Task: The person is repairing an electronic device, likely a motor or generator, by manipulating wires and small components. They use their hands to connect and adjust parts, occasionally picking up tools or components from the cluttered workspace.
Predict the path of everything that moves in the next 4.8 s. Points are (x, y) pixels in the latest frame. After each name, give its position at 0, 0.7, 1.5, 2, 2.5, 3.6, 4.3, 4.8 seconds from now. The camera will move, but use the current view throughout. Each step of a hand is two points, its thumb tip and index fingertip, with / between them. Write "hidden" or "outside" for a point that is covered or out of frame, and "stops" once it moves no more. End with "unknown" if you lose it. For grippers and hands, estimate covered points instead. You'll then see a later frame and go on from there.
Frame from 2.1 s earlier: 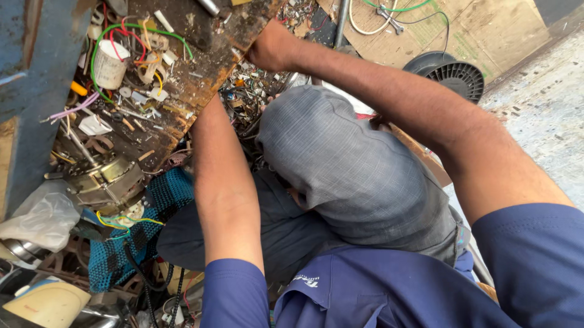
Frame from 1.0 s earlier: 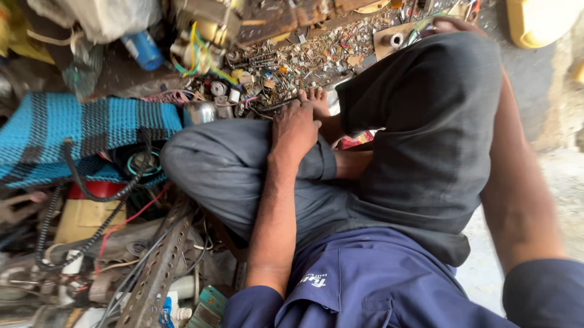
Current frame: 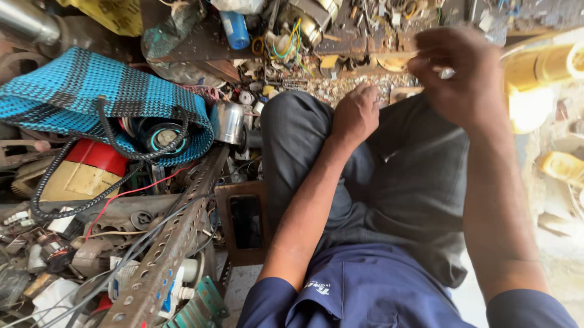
small metal part: (446, 73) (413, 52) (402, 49) (403, 34) (404, 30) (400, 34) (389, 34) (395, 39)
left hand: (380, 100)/(377, 89) (360, 36)/(355, 27) (366, 31)/(361, 16) (400, 39)/(400, 30) (402, 37)/(403, 22) (396, 40)/(392, 30) (380, 48)/(382, 25) (383, 51)/(385, 46)
right hand: (419, 60)/(426, 41) (397, 48)/(401, 35) (390, 53)/(396, 39) (412, 31)/(409, 22) (413, 30)/(413, 21) (409, 33)/(408, 29) (398, 45)/(398, 31) (412, 44)/(410, 31)

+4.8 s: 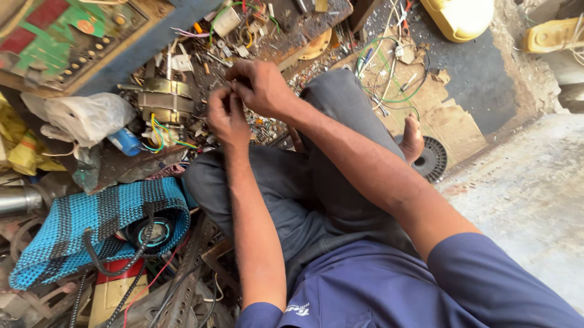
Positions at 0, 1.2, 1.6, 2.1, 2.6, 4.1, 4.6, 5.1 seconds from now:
small metal part: (230, 84) hidden hidden (236, 99) (237, 86) (230, 93) (231, 94) (237, 94)
left hand: (233, 94)/(233, 90) (216, 101)/(217, 95) (237, 98)/(238, 91) (242, 100)/(245, 99) (237, 98)/(237, 92) (229, 94)/(234, 91) (238, 96)/(238, 94) (237, 98)/(233, 93)
right hand: (237, 84)/(231, 76) (223, 105)/(216, 94) (241, 91)/(237, 87) (239, 99)/(232, 89) (240, 83)/(238, 75) (231, 97)/(231, 92) (234, 94)/(236, 91) (239, 98)/(235, 88)

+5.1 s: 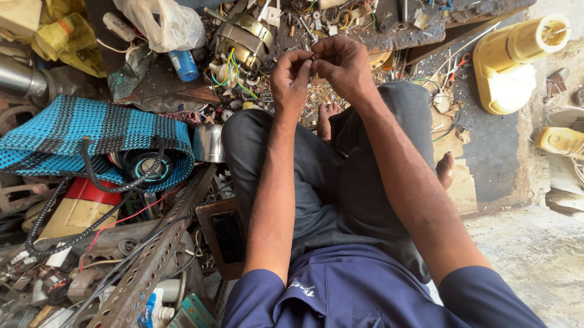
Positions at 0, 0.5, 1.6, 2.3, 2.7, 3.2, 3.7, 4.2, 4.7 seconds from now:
small metal part: (313, 57) (301, 58) hidden hidden (313, 57) (316, 59) (316, 60) hidden hidden
left hand: (309, 62)/(308, 56) (302, 60)/(304, 58) (303, 60)/(303, 55) (299, 64)/(296, 54) (306, 59)/(308, 58) (311, 61)/(310, 58) (314, 64)/(313, 57) (300, 67)/(302, 56) (296, 58)/(289, 49)
right hand: (315, 62)/(315, 51) (309, 61)/(310, 56) (313, 65)/(317, 52) (308, 72)/(300, 55) (318, 66)/(316, 58) (322, 65)/(321, 58) (324, 62)/(320, 59) (382, 23)/(378, 21) (382, 27)/(376, 24)

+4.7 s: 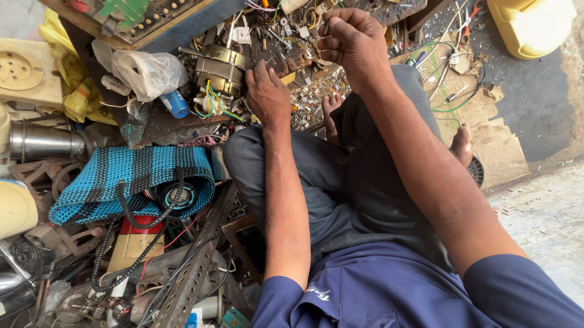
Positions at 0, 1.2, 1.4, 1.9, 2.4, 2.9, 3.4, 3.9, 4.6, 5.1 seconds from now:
left hand: (270, 68)/(262, 62) (279, 48)/(280, 32) (277, 50)/(279, 35) (294, 41)/(296, 31) (312, 49)/(301, 46) (288, 37)/(288, 41) (296, 39)/(293, 39) (281, 41)/(281, 31) (272, 52)/(271, 42) (274, 53)/(264, 34)
right hand: (335, 20)/(329, 18) (329, 26)/(324, 26) (330, 24)/(325, 23) (348, 21)/(342, 15) (346, 22)/(342, 16) (346, 24)/(341, 19) (340, 21)/(337, 12) (326, 34)/(325, 20) (321, 32)/(316, 20) (349, 14)/(347, 3)

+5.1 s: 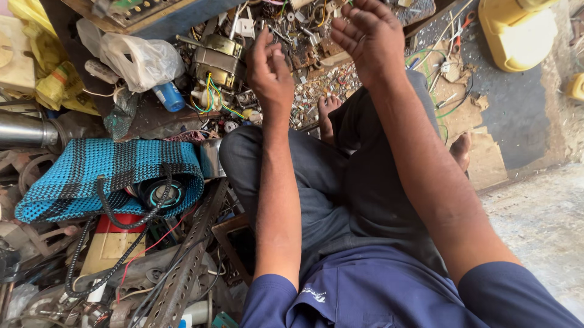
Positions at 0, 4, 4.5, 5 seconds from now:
left hand: (276, 51)/(266, 30) (336, 77)/(340, 82) unknown

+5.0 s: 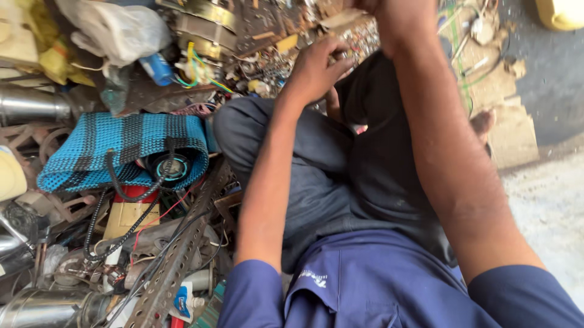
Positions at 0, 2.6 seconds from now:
left hand: (344, 58)/(340, 46) outside

